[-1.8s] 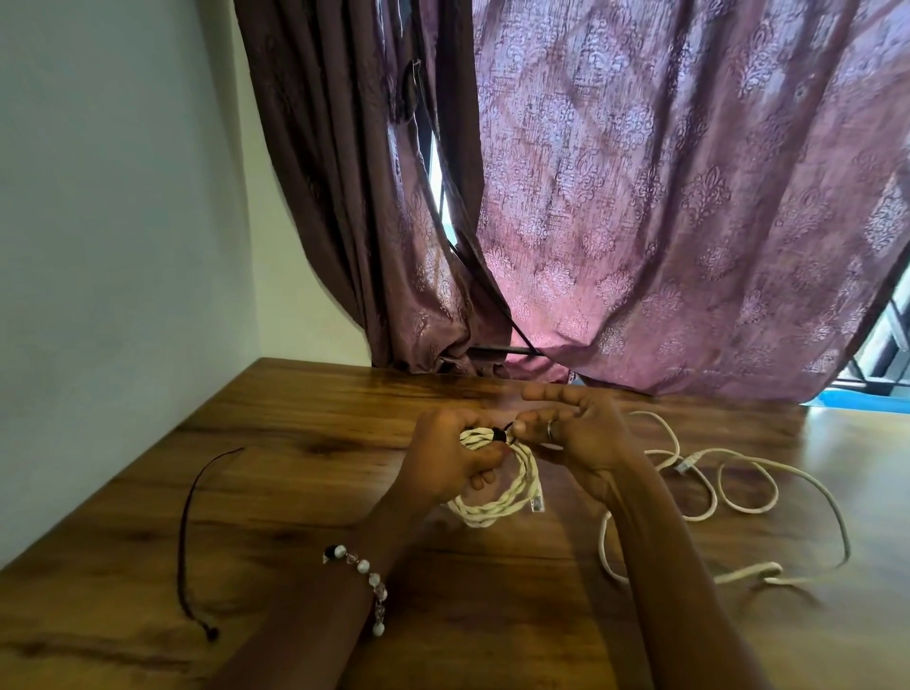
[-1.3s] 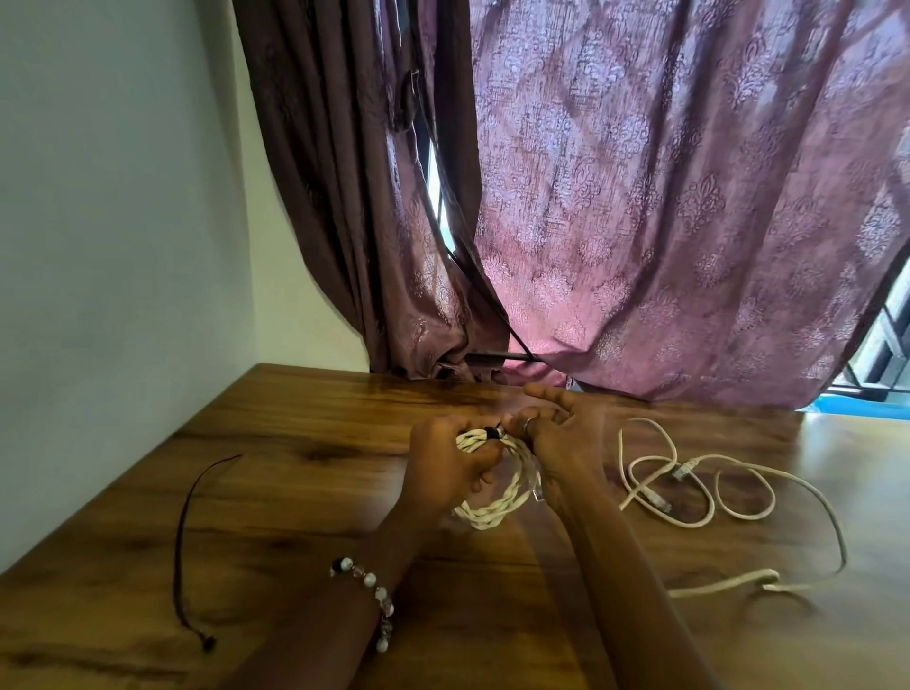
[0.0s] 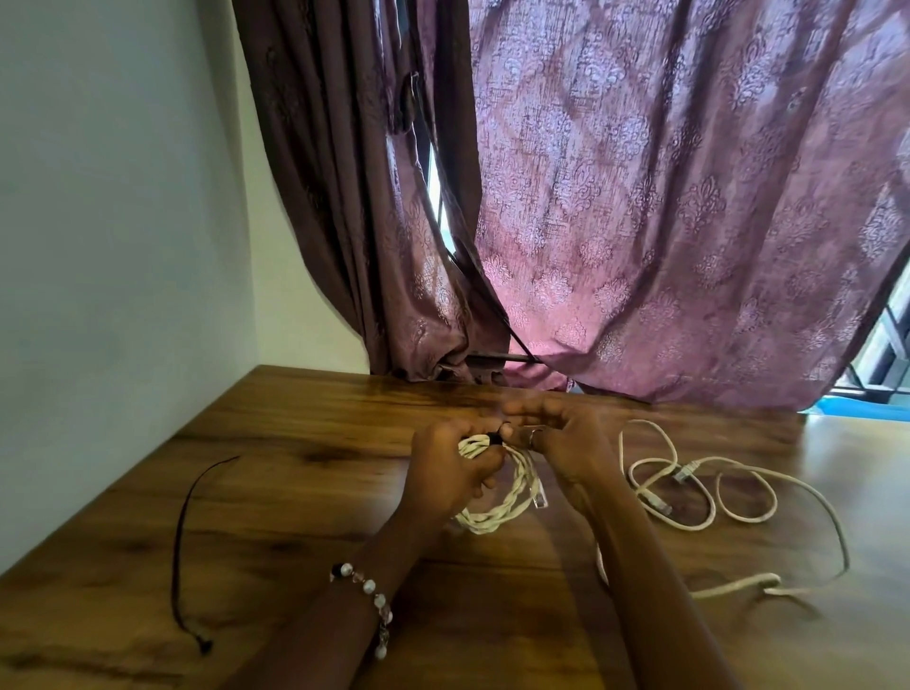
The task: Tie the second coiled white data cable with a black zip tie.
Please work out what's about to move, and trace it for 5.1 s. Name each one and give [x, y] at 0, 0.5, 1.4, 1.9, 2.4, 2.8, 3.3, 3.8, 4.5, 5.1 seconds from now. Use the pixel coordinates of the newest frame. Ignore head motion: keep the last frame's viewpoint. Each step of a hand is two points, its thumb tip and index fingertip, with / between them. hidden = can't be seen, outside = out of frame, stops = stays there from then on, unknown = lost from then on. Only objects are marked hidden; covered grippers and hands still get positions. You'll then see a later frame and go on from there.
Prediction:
left hand: [498, 447]/[497, 452] [500, 452]/[510, 445] [502, 464]/[505, 457] [501, 464]/[507, 457] [502, 466]/[508, 457] [509, 459]/[511, 443] [511, 462]/[510, 442] [502, 455]/[485, 441] [506, 462]/[490, 444] [498, 452]/[495, 428]
right hand: [504, 434]/[504, 411] [515, 444]/[510, 426] [525, 452]/[515, 450] [516, 451]/[510, 441] [513, 456]/[514, 441] [527, 448]/[516, 440] [518, 454]/[518, 433] [517, 440]/[511, 424] [509, 440]/[504, 433] [506, 447]/[504, 441]

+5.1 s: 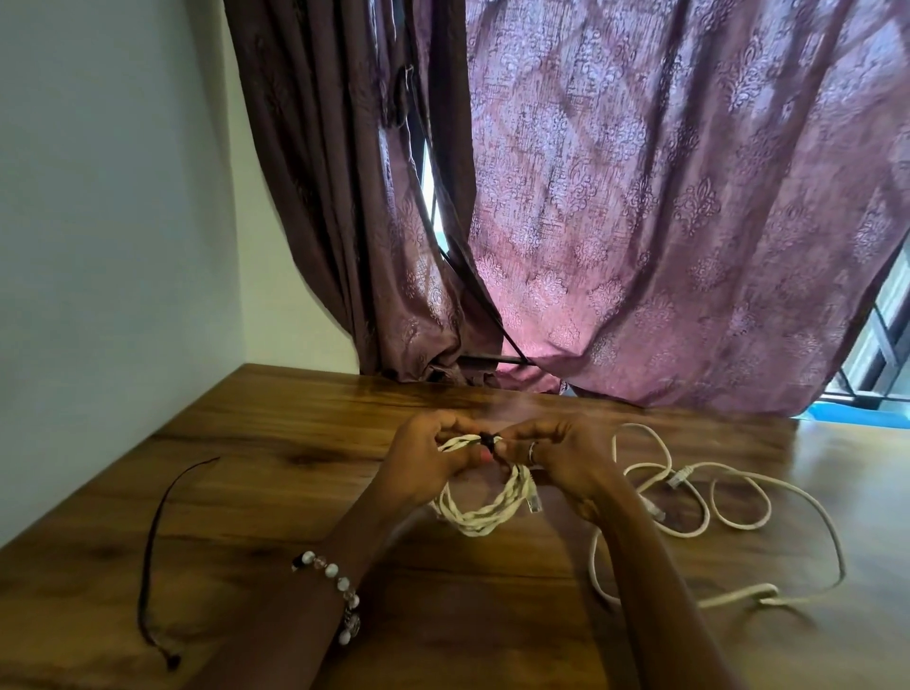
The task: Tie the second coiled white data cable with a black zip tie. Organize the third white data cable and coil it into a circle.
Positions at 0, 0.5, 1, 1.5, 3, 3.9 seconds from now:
coiled white cable with black zip tie: [483, 487] [482, 478] [485, 477] [509, 452] outside outside
white data cable without a tie: [712, 505] [712, 505] [712, 505] [712, 505] [712, 505] [601, 446]
left hand: [490, 455]/[486, 430] [468, 430]/[468, 434] [467, 431]/[463, 433] [500, 445]/[493, 430] [659, 521]/[666, 535] [536, 504]/[526, 463]
right hand: [498, 450]/[496, 443] [490, 437]/[488, 432] [493, 430]/[491, 438] [542, 414]/[533, 427] [895, 614]/[898, 639] [677, 383]/[654, 396]

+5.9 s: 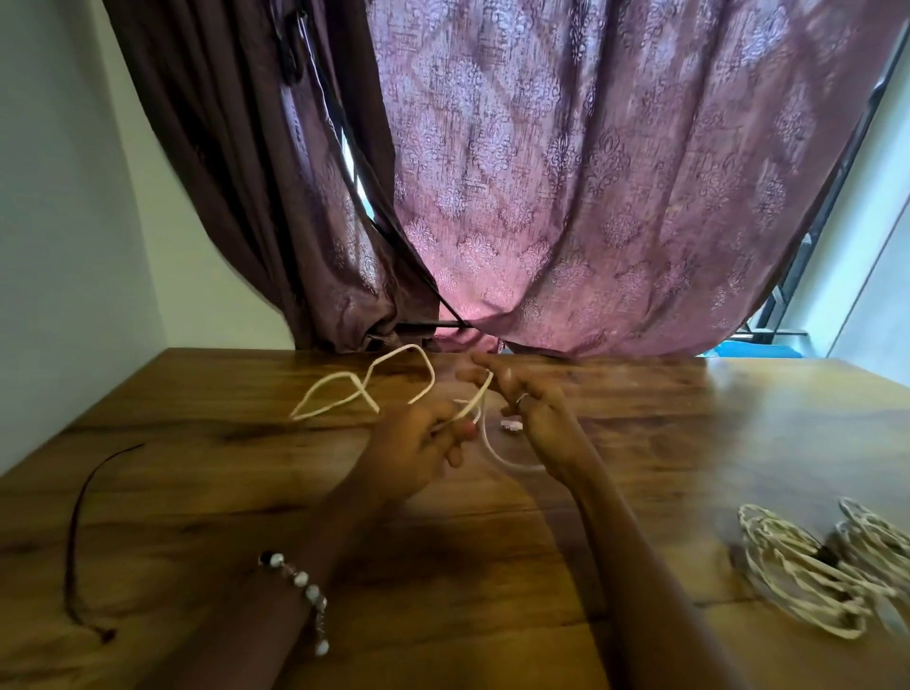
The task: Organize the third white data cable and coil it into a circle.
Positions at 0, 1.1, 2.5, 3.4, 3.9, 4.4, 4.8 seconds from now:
white data cable without a tie: [448, 401] [473, 381] [492, 418] [465, 435] [469, 431] [426, 424] [411, 405]
left hand: [472, 419]/[477, 437] [432, 382]/[455, 413] [424, 384]/[451, 405] [446, 410]/[459, 429] [451, 422]/[437, 440] [399, 370]/[395, 404] [337, 341]/[350, 370]
right hand: [498, 378]/[481, 360] [496, 382]/[501, 390] [515, 389]/[522, 378] [455, 387]/[459, 394] [502, 371]/[488, 404] [451, 395]/[472, 353] [488, 398]/[480, 389]

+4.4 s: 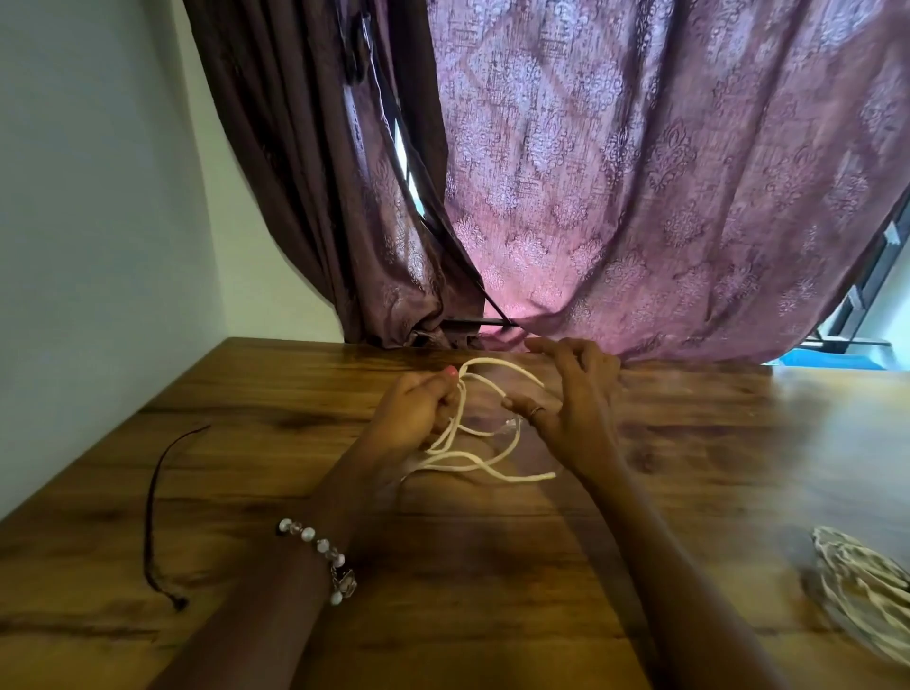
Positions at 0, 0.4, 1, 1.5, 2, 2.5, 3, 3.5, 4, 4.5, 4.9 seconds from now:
white data cable without a tie: [478, 421] [463, 401] [441, 459] [503, 439] [493, 447] [438, 401] [460, 410] [482, 422] [463, 390] [409, 390] [495, 442]
left hand: [451, 366]/[448, 400] [393, 336]/[406, 364] [399, 341]/[415, 363] [481, 390]/[500, 419] [466, 383]/[479, 409] [388, 349]/[396, 369] [473, 391]/[466, 394] [464, 377]/[483, 423] [435, 352]/[448, 367] [422, 354]/[449, 371] [488, 388]/[507, 435]
right hand: [503, 394]/[525, 352] [540, 399]/[531, 389] [477, 448]/[464, 443] [532, 383]/[516, 368] [501, 410]/[482, 406] [521, 446]/[499, 432] [457, 481]/[460, 492] [581, 355]/[570, 344] [562, 385]/[570, 377] [451, 461]/[448, 442] [545, 364]/[548, 361]

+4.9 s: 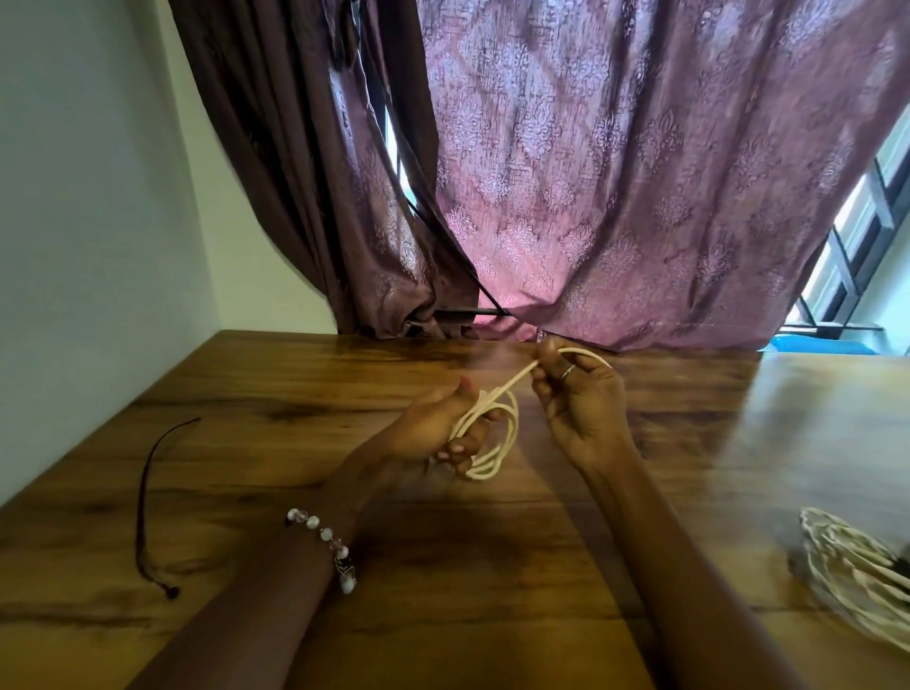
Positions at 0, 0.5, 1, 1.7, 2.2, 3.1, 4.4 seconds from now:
white data cable without a tie: [486, 430] [441, 388] [443, 373] [479, 428] [461, 431] [440, 468] [458, 412]
left hand: [479, 376]/[498, 422] [409, 344]/[421, 368] [400, 341]/[429, 357] [423, 346]/[475, 406] [399, 344]/[465, 392] [389, 354]/[452, 409] [440, 364]/[444, 383]
right hand: [536, 351]/[539, 348] [509, 404]/[485, 381] [481, 396]/[490, 369] [477, 395]/[490, 341] [485, 404]/[463, 391] [443, 432]/[408, 376] [468, 389]/[457, 398]

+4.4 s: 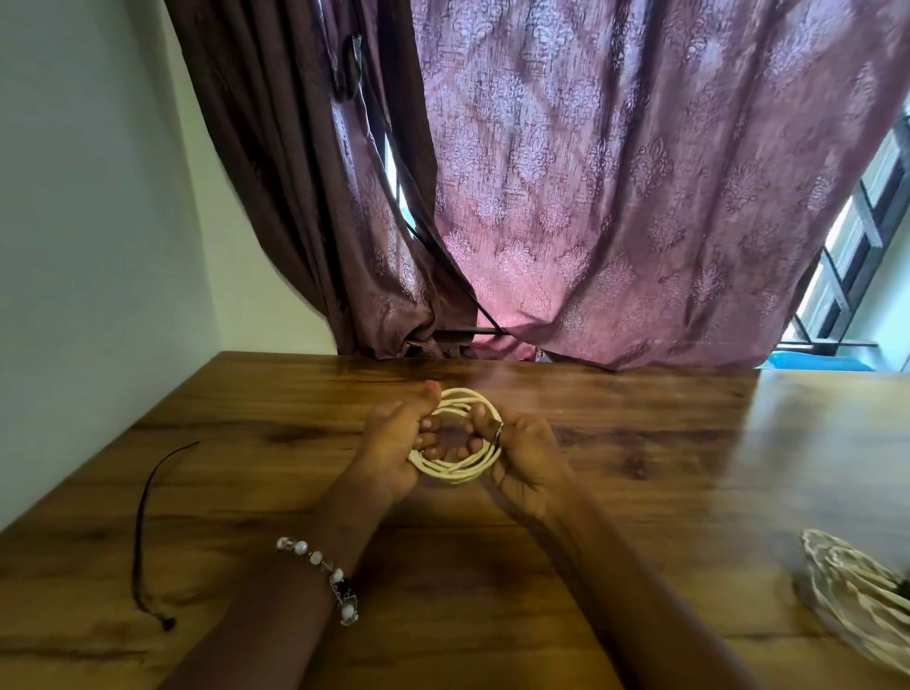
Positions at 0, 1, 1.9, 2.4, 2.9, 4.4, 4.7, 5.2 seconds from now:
white data cable without a tie: [458, 434] [502, 421] [473, 427] [472, 427] [479, 442] [464, 433] [481, 438] [471, 444]
left hand: [439, 386]/[443, 405] [473, 398]/[493, 422] [446, 402]/[435, 374] [449, 381]/[436, 390] [478, 398]/[462, 406] [453, 378]/[456, 392] [464, 390]/[476, 385] [448, 399]/[461, 396]
right hand: [467, 411]/[457, 420] [534, 398]/[515, 397] [503, 419]/[478, 381] [502, 418]/[481, 382] [495, 426]/[491, 363] [470, 407]/[464, 383] [497, 419]/[476, 381] [478, 407]/[461, 407]

